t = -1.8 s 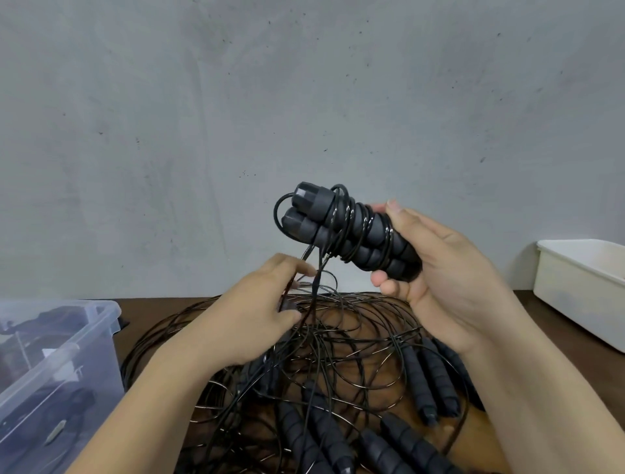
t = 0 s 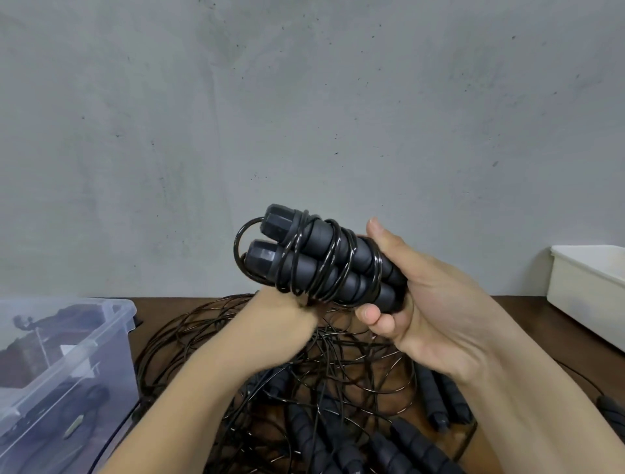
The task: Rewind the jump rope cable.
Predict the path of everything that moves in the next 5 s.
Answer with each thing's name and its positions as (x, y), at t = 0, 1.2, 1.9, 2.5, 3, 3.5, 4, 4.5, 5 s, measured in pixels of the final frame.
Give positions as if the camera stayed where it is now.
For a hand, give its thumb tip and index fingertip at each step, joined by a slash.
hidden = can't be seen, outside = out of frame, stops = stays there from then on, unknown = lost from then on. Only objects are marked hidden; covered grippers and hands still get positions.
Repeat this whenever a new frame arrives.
black jump rope with foam handles: (324, 258) (408, 200) (341, 229) (367, 216) (420, 194) (497, 165) (487, 166) (504, 195) (543, 189)
left hand: (318, 292)/(327, 323) (310, 272)/(318, 273) (339, 272)/(344, 257) (307, 295)/(316, 273) (274, 326)/(274, 313) (269, 310)/(269, 311) (249, 264)/(248, 291) (196, 346)/(182, 357) (175, 354)/(182, 347)
right hand: (366, 224)/(325, 248) (444, 191)/(420, 204) (372, 220)/(350, 236) (404, 205)/(382, 222) (461, 182)/(440, 199) (543, 156)/(516, 168) (536, 157)/(507, 172) (563, 187)/(537, 203) (579, 172)/(558, 189)

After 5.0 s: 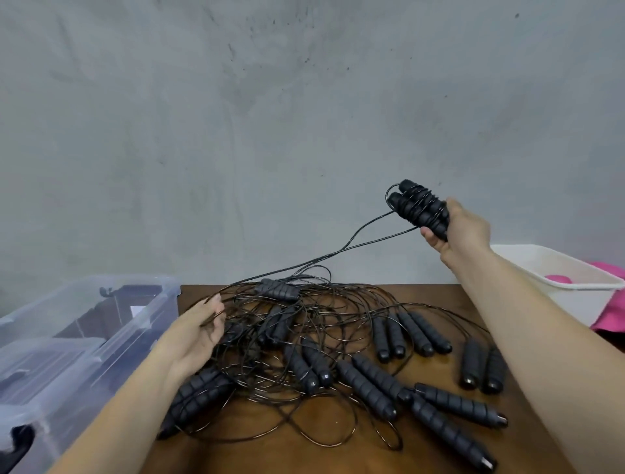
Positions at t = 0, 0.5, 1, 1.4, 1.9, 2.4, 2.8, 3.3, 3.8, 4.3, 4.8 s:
black jump rope with foam handles: (421, 208) (343, 236) (312, 210) (333, 220) (301, 268) (306, 295) (328, 251) (339, 255) (333, 284) (300, 345) (351, 239)
left hand: (219, 302)/(222, 299) (236, 303)/(230, 284) (315, 245)/(327, 249) (324, 284)/(312, 295) (317, 245)/(298, 246) (321, 251)/(295, 268) (313, 301)/(316, 321) (306, 307)/(296, 341) (265, 270)/(259, 280) (280, 267)/(264, 282) (288, 304)/(293, 330)
right hand: (448, 198)/(439, 207) (364, 220)/(361, 229) (339, 188)/(328, 206) (358, 198)/(348, 216) (313, 231)/(306, 246) (313, 274)/(319, 282) (338, 238)/(339, 246) (344, 237)/(356, 249) (334, 279)/(353, 279) (304, 319)/(316, 325) (365, 229)/(365, 245)

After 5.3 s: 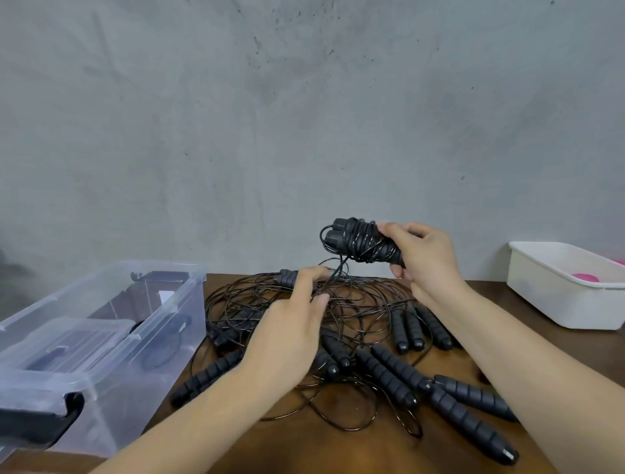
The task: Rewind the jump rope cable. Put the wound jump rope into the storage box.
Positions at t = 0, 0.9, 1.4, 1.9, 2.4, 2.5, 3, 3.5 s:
black jump rope with foam handles: (364, 241) (351, 248) (352, 245) (350, 244) (349, 267) (341, 277) (321, 299) (306, 289)
left hand: (326, 295)/(331, 276) (335, 326)/(324, 319) (322, 314)/(313, 308) (307, 309)/(289, 328) (331, 324)/(307, 341) (326, 301)/(301, 311) (321, 270)/(313, 268) (295, 250)/(304, 264)
right hand: (380, 224)/(383, 237) (364, 235)/(370, 251) (368, 229)/(371, 244) (363, 232)/(365, 247) (360, 250)/(365, 265) (355, 257)/(360, 274) (325, 276)/(334, 286) (320, 265)/(324, 280)

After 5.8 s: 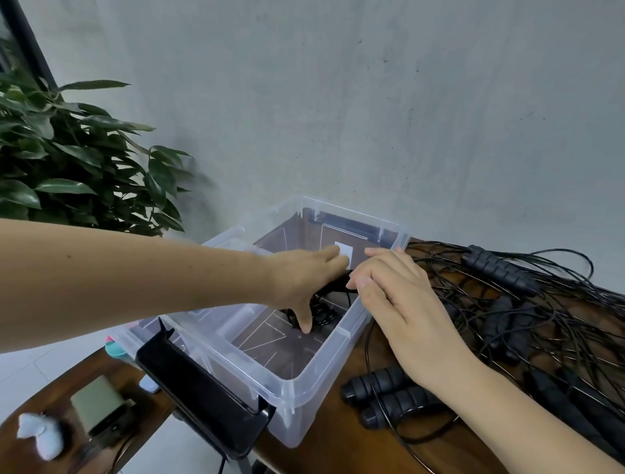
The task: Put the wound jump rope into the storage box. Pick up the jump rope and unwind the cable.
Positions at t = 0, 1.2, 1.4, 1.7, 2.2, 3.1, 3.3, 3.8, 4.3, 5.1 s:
black jump rope with foam handles: (320, 307) (315, 305) (312, 302) stops
black jump rope with foam handles: (500, 270) (500, 270) (500, 270) (500, 270) (500, 270) (500, 270) (500, 270) (500, 270) (510, 278) (517, 258)
left hand: (312, 324)/(332, 277) (296, 339)/(344, 265) (289, 335)/(341, 256) (320, 298)/(346, 242) (481, 255)/(491, 204) outside outside (542, 292)/(558, 293) (496, 283)/(512, 269) (507, 268)/(515, 248)
right hand: (366, 277)/(352, 294) (374, 279)/(360, 301) (377, 281)/(364, 303) (368, 274)/(352, 291) (474, 351)/(451, 309) outside outside outside outside outside

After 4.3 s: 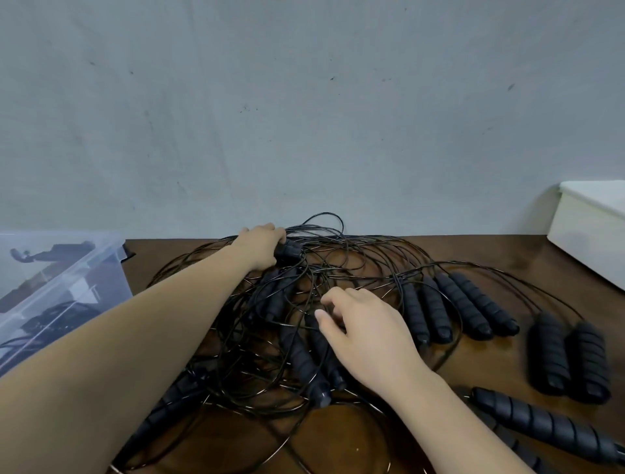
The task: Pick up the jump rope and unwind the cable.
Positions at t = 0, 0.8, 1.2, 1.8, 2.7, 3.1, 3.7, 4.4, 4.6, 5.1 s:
black jump rope with foam handles: (281, 250) (279, 232) (246, 192) (260, 303) (403, 170) (341, 191) (406, 145) (331, 175) (381, 147) (401, 149)
left hand: (270, 259)/(280, 242) (273, 243)/(273, 224) (251, 214)/(241, 186) (302, 290)/(271, 287) (270, 218)/(274, 246) (297, 192)/(301, 206) (343, 216)/(333, 241) (291, 198)/(292, 224) (307, 187)/(296, 217) (276, 152)/(269, 202)
right hand: (320, 307)/(322, 297) (323, 302)/(323, 296) (317, 300)/(316, 307) (241, 386)/(258, 311) (366, 195)/(360, 172) (302, 191)/(314, 198) (358, 161)/(367, 145) (297, 199)/(300, 181) (337, 169)/(340, 156) (359, 166)/(363, 149)

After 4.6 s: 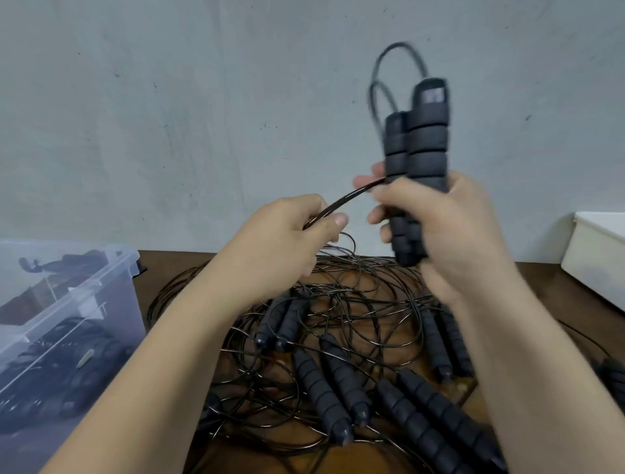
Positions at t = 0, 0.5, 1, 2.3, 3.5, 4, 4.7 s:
black jump rope with foam handles: (417, 172) (438, 176) (395, 188) (410, 184) (380, 198) (443, 177) (462, 169)
left hand: (341, 210)/(326, 239) (314, 173)/(301, 224) (334, 197)/(323, 233) (332, 197)/(319, 232) (334, 199)/(329, 232) (317, 184)/(312, 219) (306, 184)/(300, 213)
right hand: (374, 194)/(376, 180) (397, 191)/(397, 174) (365, 211)/(357, 193) (376, 200)/(367, 183) (355, 215)/(344, 200) (409, 185)/(399, 168) (428, 179)/(417, 163)

